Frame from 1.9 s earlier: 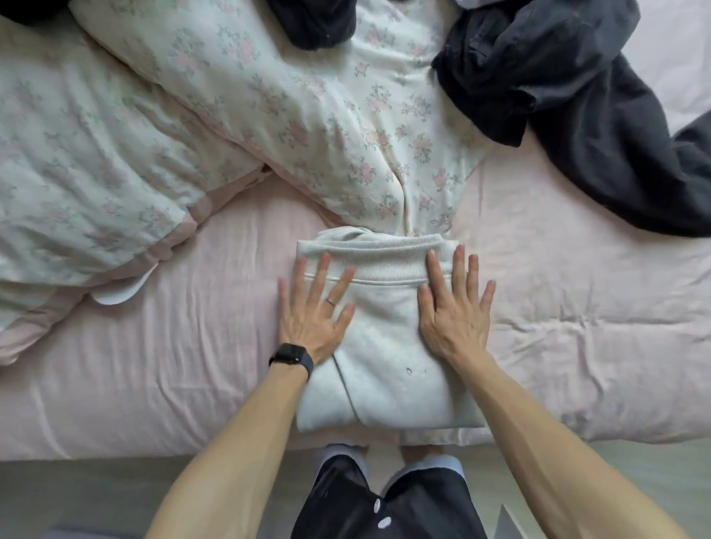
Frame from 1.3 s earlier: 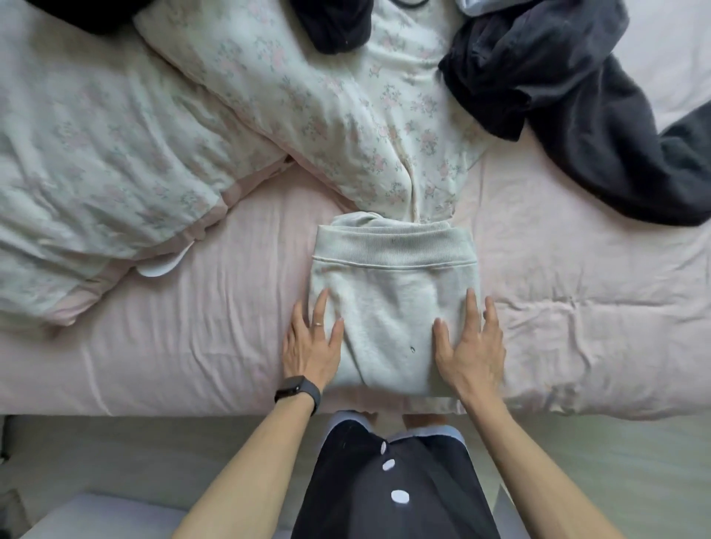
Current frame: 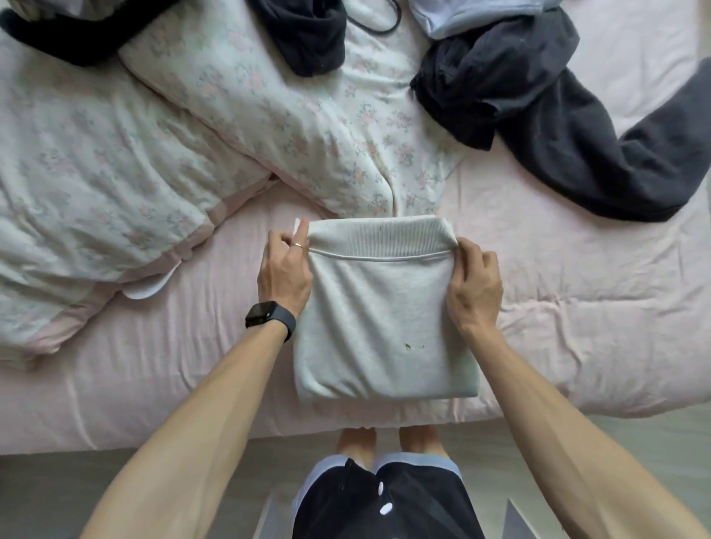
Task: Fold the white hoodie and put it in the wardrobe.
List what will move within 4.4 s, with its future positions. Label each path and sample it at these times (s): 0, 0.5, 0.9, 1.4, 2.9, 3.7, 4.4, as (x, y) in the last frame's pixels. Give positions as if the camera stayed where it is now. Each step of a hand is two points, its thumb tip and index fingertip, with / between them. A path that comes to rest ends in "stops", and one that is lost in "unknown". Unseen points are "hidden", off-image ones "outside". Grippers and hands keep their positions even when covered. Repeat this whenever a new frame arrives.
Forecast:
left hand: (303, 245)/(304, 223) (329, 257)/(328, 228) (378, 300)/(376, 265) (370, 298)/(364, 265) (364, 326)/(338, 286) unknown
right hand: (461, 252)/(457, 241) (449, 247)/(449, 245) (405, 297)/(415, 263) (402, 291)/(426, 254) (393, 320)/(430, 273) unknown

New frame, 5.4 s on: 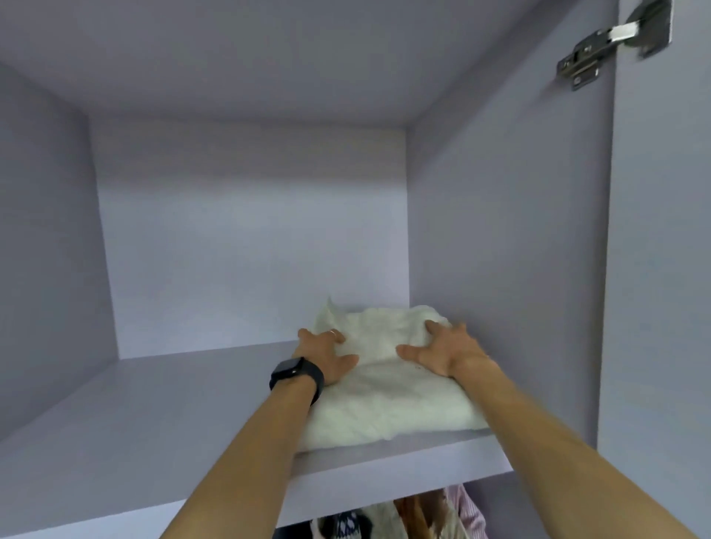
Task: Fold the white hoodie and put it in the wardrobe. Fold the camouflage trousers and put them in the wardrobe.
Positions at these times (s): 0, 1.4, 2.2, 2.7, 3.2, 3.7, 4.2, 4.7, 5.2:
white hoodie: (386, 376) (379, 344) (374, 338) (429, 392) hidden hidden hidden hidden hidden
left hand: (356, 355)/(341, 341) (386, 368)/(380, 350) (387, 376)/(387, 350) outside unknown
right hand: (398, 348)/(428, 323) (391, 359)/(400, 334) (400, 369)/(407, 342) unknown

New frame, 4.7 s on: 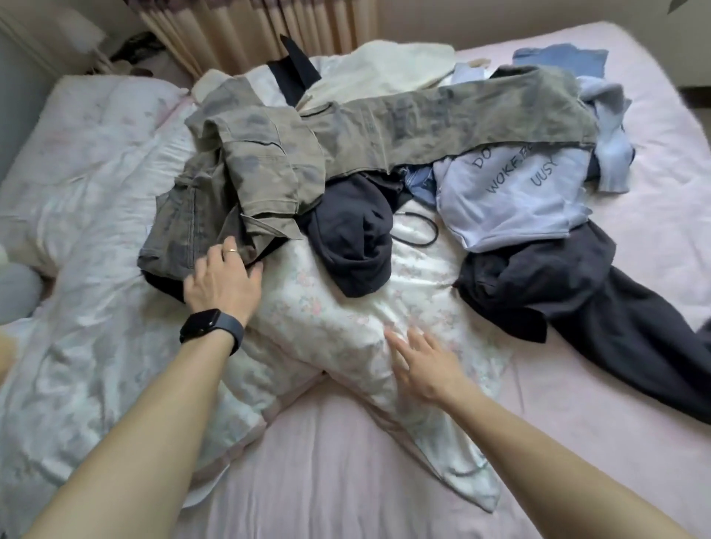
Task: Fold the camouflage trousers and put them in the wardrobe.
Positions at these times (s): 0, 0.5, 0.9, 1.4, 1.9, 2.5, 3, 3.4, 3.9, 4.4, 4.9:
camouflage trousers: (333, 144) (314, 123) (360, 8) outside outside outside outside hidden hidden hidden hidden
left hand: (254, 267)/(227, 242) (145, 41)/(149, 75) unknown
right hand: (396, 362)/(388, 328) (374, 325)/(391, 254) unknown

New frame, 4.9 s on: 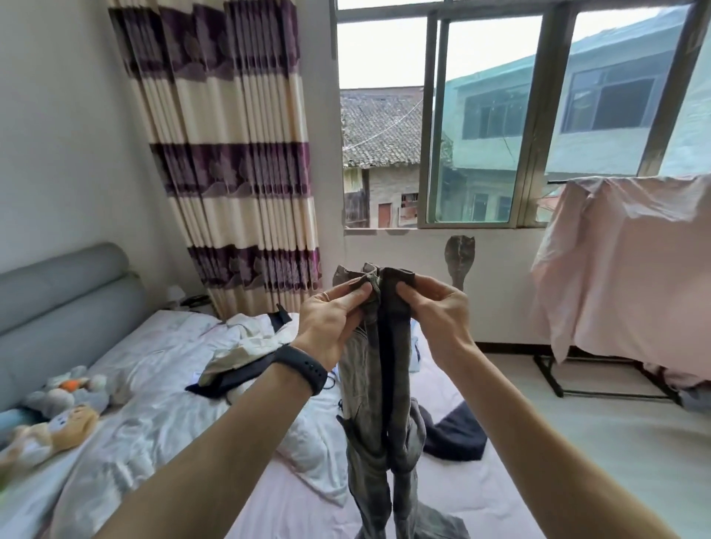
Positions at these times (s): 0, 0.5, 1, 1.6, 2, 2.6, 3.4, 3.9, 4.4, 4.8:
camouflage trousers: (380, 411) (385, 431) (371, 434) (342, 482) outside (322, 530) (347, 402) (351, 426) (355, 470) (356, 492)
left hand: (371, 288)/(369, 282) (388, 308)/(381, 297) (327, 308)/(339, 294) (237, 297)/(248, 278) (166, 311)/(179, 286) (267, 350)/(272, 338) (317, 350)/(319, 346) (330, 374)/(327, 372) (351, 532)/(350, 510) outside
right hand: (397, 288)/(398, 276) (389, 331)/(378, 303) (416, 324)/(416, 305) (370, 300)/(373, 291) (341, 317)/(348, 312) (359, 359)/(376, 350) (361, 352)/(364, 347) (360, 386)/(364, 373) (371, 538)/(375, 516) outside

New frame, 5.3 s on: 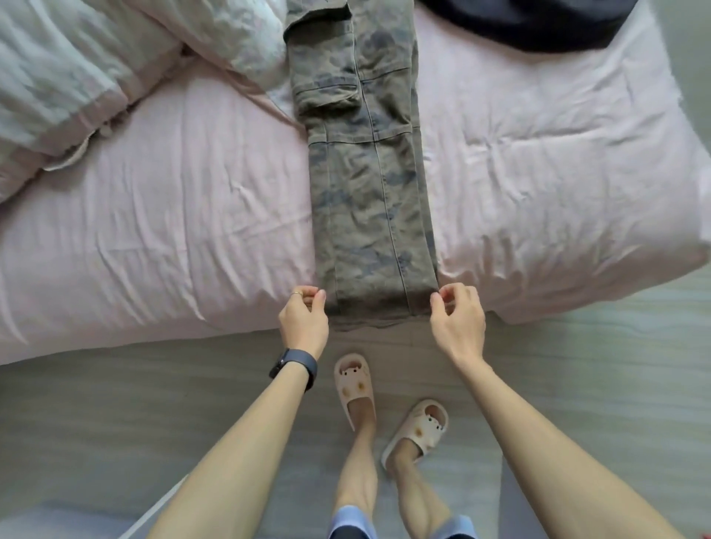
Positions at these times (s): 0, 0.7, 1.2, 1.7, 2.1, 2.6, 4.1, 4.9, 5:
camouflage trousers: (367, 161) (369, 177) (372, 219) (376, 219) (377, 235) (368, 217) (345, 77) (355, 48) (358, 51)
left hand: (317, 291)/(318, 296) (341, 316)/(335, 316) (353, 394)/(341, 384) (323, 410)/(326, 413) (328, 441)/(332, 435) (308, 446)/(321, 443) (230, 21)/outside outside outside
right hand: (434, 295)/(437, 300) (424, 311)/(430, 307) (445, 395)/(448, 394) (450, 411)/(465, 412) (463, 432)/(473, 419) (462, 436)/(460, 419) (471, 1)/outside outside outside

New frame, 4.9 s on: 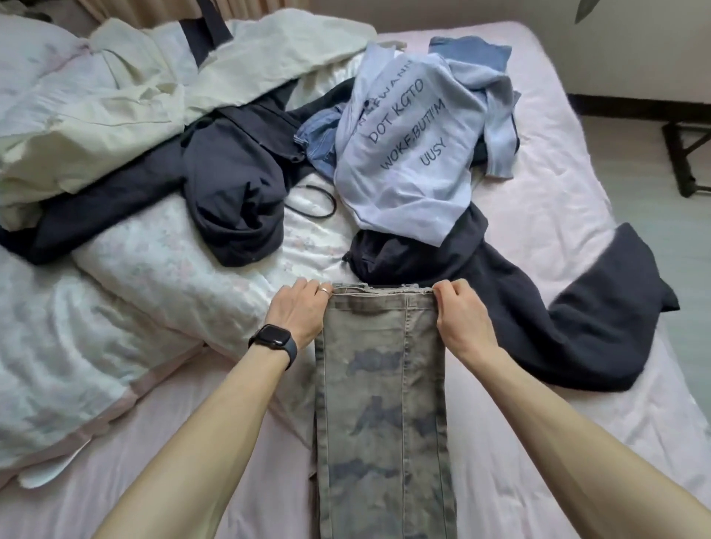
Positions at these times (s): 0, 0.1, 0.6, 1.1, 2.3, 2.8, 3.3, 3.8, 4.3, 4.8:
camouflage trousers: (383, 411) (384, 400) (381, 405) (384, 420) (379, 429) (379, 429) (382, 461) outside outside (380, 517)
left hand: (317, 294)/(326, 286) (324, 288)/(332, 281) (340, 304)/(333, 285) (369, 353)/(367, 318) outside/(378, 525) outside/(363, 525) outside outside (337, 489)/(330, 468) (337, 444)/(321, 418)
right hand: (442, 299)/(438, 297) (439, 296)/(437, 294) (439, 308)/(439, 293) (392, 350)/(400, 316) outside/(401, 511) outside/(397, 534) outside outside (421, 493)/(431, 467) (409, 437)/(422, 424)

